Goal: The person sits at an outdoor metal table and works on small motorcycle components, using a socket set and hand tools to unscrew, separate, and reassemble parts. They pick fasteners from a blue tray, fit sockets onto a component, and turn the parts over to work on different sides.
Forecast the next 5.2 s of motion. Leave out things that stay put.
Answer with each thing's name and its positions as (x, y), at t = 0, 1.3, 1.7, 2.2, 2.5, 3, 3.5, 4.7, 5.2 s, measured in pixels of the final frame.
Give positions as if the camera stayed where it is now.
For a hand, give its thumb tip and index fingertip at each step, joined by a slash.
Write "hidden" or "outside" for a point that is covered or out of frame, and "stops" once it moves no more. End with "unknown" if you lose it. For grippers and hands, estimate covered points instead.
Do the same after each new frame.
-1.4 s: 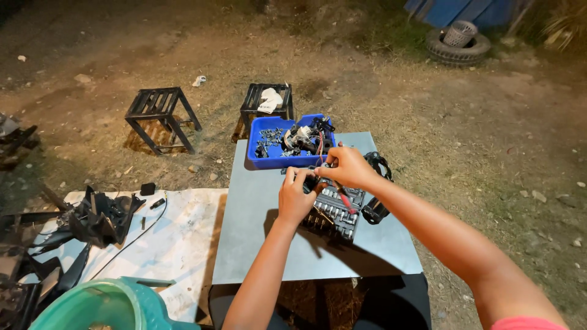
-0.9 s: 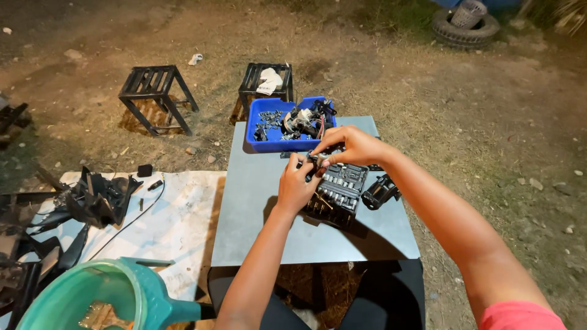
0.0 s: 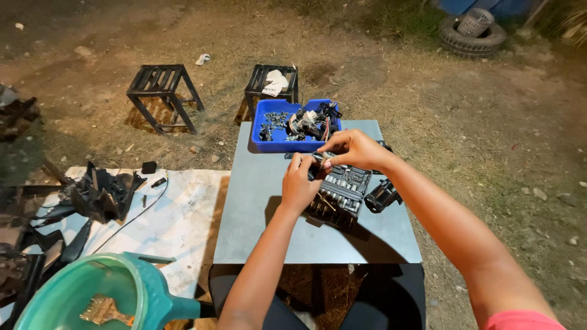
black cylindrical motor component: (313, 169) (312, 167) (312, 168) (309, 168) (310, 170) (307, 172) (306, 171) (302, 178) (268, 183)
ratchet wrench with red and black handle: (330, 154) (341, 154) (354, 182) (337, 155) (349, 183) (333, 157) (330, 154) (338, 179) (299, 182)
left hand: (328, 171)/(316, 165) (324, 172)/(317, 169) (326, 173)/(318, 161) (322, 174)/(321, 168) (316, 173)/(314, 161) (323, 182)/(318, 180) (318, 175)/(315, 168) (311, 179)/(304, 175) (282, 179)/(276, 179)
right hand: (327, 167)/(320, 152) (326, 167)/(321, 153) (322, 161)/(329, 157) (328, 170)/(319, 155) (320, 159)/(329, 158) (325, 172)/(319, 159) (319, 165)/(316, 153) (310, 165)/(312, 165) (288, 169)/(290, 175)

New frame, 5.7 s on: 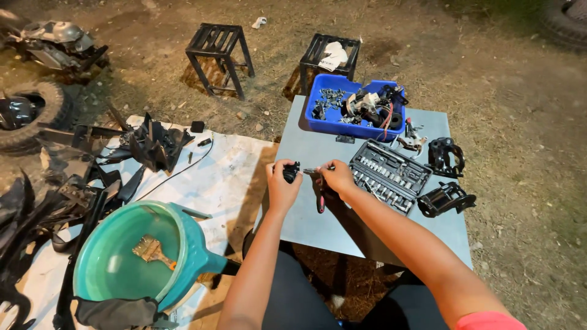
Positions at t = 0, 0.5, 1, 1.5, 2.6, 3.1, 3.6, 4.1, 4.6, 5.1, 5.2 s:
black cylindrical motor component: (290, 172) (290, 173) (300, 175) (303, 177) (300, 181) stops
slim chrome socket extension bar: hidden hidden hidden hidden (378, 151) (371, 161) (380, 166) (382, 171) (382, 172) (386, 171) (388, 172)
small chrome socket: hidden hidden hidden hidden (336, 163) (355, 159) (368, 165) (370, 170) (371, 169) (373, 163) (375, 163)
left hand: (300, 172)/(291, 164) (302, 175)/(294, 170) (310, 182)/(305, 176) (312, 182)/(310, 171) (346, 164)/(345, 159) (358, 162)/(357, 156) (369, 168)/(369, 163) (372, 171)/(371, 167) (373, 172)/(372, 169) (375, 165)/(377, 160) (377, 165)/(379, 161)
right hand: (317, 168)/(321, 170) (312, 174)/(322, 173) (355, 185)/(356, 180) (349, 191)/(351, 185) (383, 162)/(390, 160) (385, 167)/(383, 160) (391, 170)/(391, 166) (392, 174)/(395, 171) (390, 177)/(391, 172) (395, 180)/(397, 178) (398, 181)/(398, 178)

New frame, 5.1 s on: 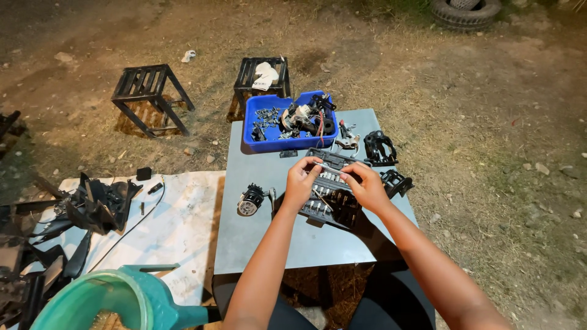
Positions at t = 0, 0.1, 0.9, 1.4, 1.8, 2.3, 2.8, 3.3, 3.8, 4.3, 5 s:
slim chrome socket extension bar: (332, 170) (334, 170) (337, 171) (325, 191) (304, 207) (279, 210) (280, 204) (301, 191) (311, 183) (342, 185) (353, 189)
small chrome socket: (319, 165) (321, 164) (332, 170) (320, 190) (300, 207) (276, 210) (276, 205) (298, 190) (307, 183) hidden hidden
left hand: (321, 166)/(322, 162) (323, 166)/(324, 162) (333, 169)/(330, 166) (321, 190)/(315, 190) (299, 209)/(298, 211) (273, 214)/(272, 216) (273, 205)/(276, 206) (296, 191)/(294, 193) (305, 183)/(306, 184) (305, 196)/(302, 197) (309, 199)/(308, 197)
right hand: (341, 176)/(343, 174) (344, 176)/(344, 173) (344, 175)/(339, 173) (326, 193)/(328, 188) (308, 210)/(305, 206) (281, 213)/(279, 210) (282, 207)/(282, 203) (303, 193)/(306, 189) (313, 186)/(314, 183) (339, 191)/(343, 185) (351, 196)/(353, 190)

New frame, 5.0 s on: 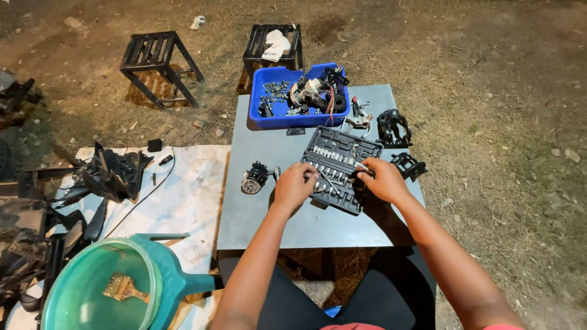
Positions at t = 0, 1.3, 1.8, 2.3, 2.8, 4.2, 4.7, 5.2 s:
slim chrome socket extension bar: (361, 168) hidden hidden (350, 154) (355, 147) (352, 146) (349, 150) (345, 148)
small chrome socket: hidden hidden hidden (326, 171) (336, 148) stops
left hand: (315, 176)/(314, 175) (307, 180)/(309, 164) (306, 178)/(308, 163) (327, 171)/(324, 162) (333, 150)/(332, 145) (333, 143)/(328, 131) (333, 141)/(333, 135) (335, 145)/(333, 139)
right hand: (359, 175)/(362, 169) (343, 185)/(331, 178) (343, 171)/(343, 166) (345, 160)/(345, 158) (346, 153)/(344, 145) (348, 153)/(345, 148) (349, 155)/(343, 152) (345, 154)/(346, 144)

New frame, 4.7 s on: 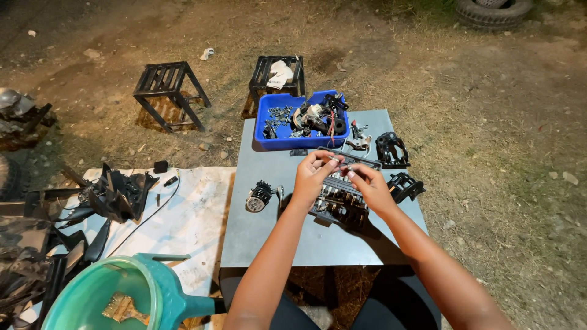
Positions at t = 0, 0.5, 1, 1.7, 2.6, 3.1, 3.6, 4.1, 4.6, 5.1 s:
black cylindrical motor component: (259, 196) (259, 196) (259, 196) (259, 196) (259, 196) (259, 196) (259, 196) (259, 196) (259, 196) (263, 180)
slim chrome socket extension bar: (349, 170) (345, 168) (345, 169) (347, 174) (346, 181) (344, 171) (349, 172) (337, 172) (400, 159) (368, 178)
small chrome socket: (337, 160) (338, 164) (339, 168) (341, 173) (341, 181) (327, 170) (332, 172) (318, 165) hidden hidden
left hand: (333, 161)/(333, 155) (335, 164)/(333, 159) (337, 169)/(334, 166) (339, 174)/(336, 171) (339, 181)/(338, 180) (324, 172)/(324, 171) (329, 173)/(330, 172) (315, 160)/(315, 162) (312, 168)/(312, 157) (272, 171)/(272, 169)
right hand: (349, 175)/(343, 171) (345, 173)/(346, 163) (348, 174)/(350, 166) (349, 176)/(351, 172) (345, 184)/(347, 180) (365, 174)/(362, 173) (370, 172)/(366, 176) (360, 181)/(358, 183) (398, 161)/(392, 159) (374, 175)/(375, 181)

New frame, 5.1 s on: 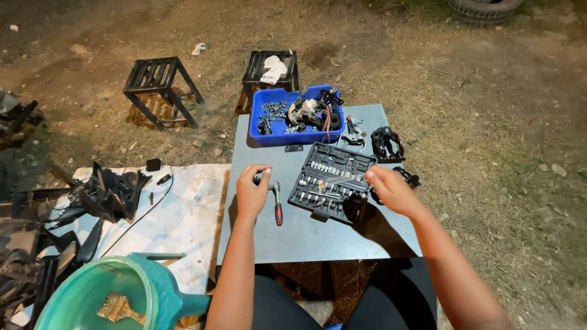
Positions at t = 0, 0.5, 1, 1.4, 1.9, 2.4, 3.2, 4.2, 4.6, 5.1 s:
black cylindrical motor component: (259, 180) (260, 184) (254, 185) (242, 192) (245, 196) (255, 201) (255, 200) (262, 197) (254, 197) (261, 197)
slim chrome socket extension bar: (365, 176) hidden hidden hidden (265, 181) (261, 188) (260, 195) (274, 185) (262, 193) (273, 186)
left hand: (268, 170)/(268, 168) (269, 178)/(260, 170) (265, 194)/(250, 176) (253, 198)/(229, 183) (254, 202)/(235, 186) (269, 206)/(252, 192) (269, 206)/(252, 192) (269, 202)/(255, 185) (272, 209)/(261, 187) (279, 206)/(265, 189)
right hand: (371, 173)/(372, 180) (379, 162)/(358, 161) (286, 205)/(289, 197) (274, 188)/(281, 175) (265, 180)/(264, 178) (260, 198)/(260, 191) (256, 194)/(265, 188) (268, 178)/(282, 175) (264, 184)/(254, 182) (270, 180)/(263, 174)

